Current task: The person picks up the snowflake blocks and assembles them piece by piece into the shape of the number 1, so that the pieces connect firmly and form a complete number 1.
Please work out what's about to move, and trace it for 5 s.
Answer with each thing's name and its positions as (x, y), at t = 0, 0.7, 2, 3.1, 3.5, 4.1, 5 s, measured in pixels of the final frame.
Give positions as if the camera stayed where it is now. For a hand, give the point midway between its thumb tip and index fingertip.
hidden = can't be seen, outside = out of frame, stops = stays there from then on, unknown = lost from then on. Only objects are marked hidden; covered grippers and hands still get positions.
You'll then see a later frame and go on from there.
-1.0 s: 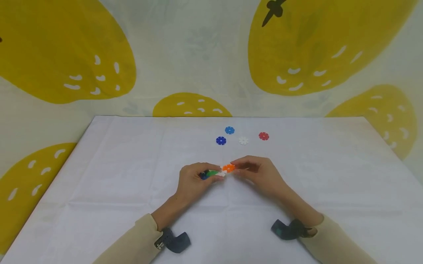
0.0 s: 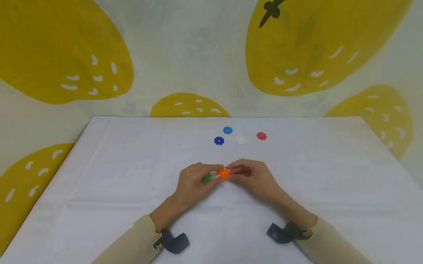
white snowflake block: (242, 140) (242, 140) (242, 140) (244, 140) (248, 146) (234, 166) (230, 172)
right hand: (232, 174) (234, 172) (247, 140) (247, 140) (251, 145) (240, 165) (236, 173)

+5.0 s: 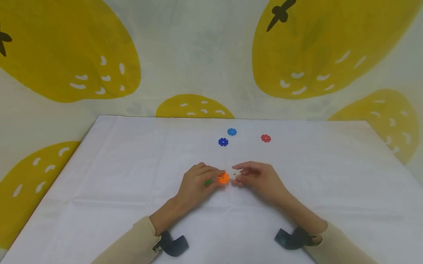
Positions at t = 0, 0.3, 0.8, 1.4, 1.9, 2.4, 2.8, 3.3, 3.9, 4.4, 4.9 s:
white snowflake block: (235, 174) (234, 176) (233, 177) (233, 178) (231, 178) (231, 175) (230, 176) (227, 178) stops
right hand: (240, 175) (239, 176) (237, 179) (238, 181) (237, 183) (239, 177) (238, 178) (235, 180) (237, 176) (261, 146) (273, 137)

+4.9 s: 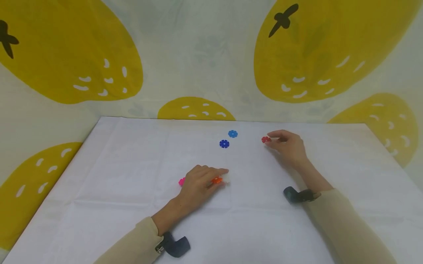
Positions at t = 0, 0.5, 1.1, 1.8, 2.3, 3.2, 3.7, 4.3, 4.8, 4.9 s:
multicolored snowflake block chain: (214, 180) (215, 181) (215, 181) (214, 181) (214, 181) (214, 182) (216, 185) (184, 181) stops
red snowflake block: (266, 140) (266, 140) (267, 139) (259, 154) (249, 167) (236, 180) (236, 183) stops
right hand: (273, 139) (271, 139) (272, 138) (263, 152) (253, 166) (240, 179) (239, 182) (239, 184) stops

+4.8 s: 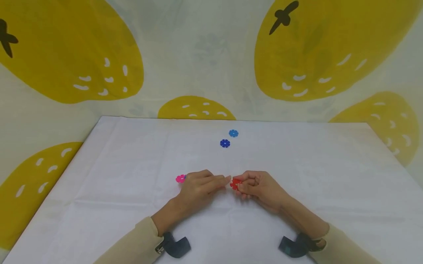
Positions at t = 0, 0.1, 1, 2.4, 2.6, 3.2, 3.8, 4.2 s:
multicolored snowflake block chain: (184, 178) (183, 179) (184, 178) (214, 187) stops
right hand: (240, 186) (240, 186) (239, 188) (240, 180) (239, 181) (245, 167) (237, 144) (231, 141)

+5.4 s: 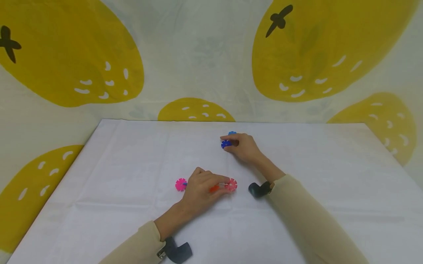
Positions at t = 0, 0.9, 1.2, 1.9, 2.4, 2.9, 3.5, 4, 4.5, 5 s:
multicolored snowflake block chain: (212, 188) (213, 188) (212, 188) (212, 189) (212, 188) (213, 189) (184, 187) stops
dark blue snowflake block: (226, 144) (235, 149) (238, 154) (244, 172) (242, 182) (240, 183) (239, 187) (237, 187) (238, 183) (238, 180)
right hand: (227, 144) (240, 148) (244, 153) (249, 171) (247, 181) (247, 184) (244, 189) (243, 190) (245, 184) (247, 183)

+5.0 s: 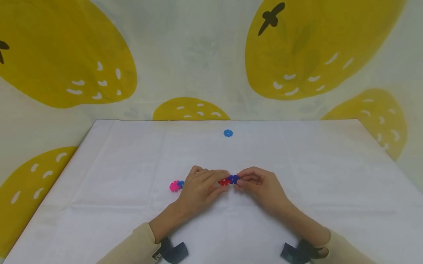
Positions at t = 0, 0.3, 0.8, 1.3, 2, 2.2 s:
right hand: (242, 181) (241, 181) (240, 183) (247, 173) (244, 138) (240, 134)

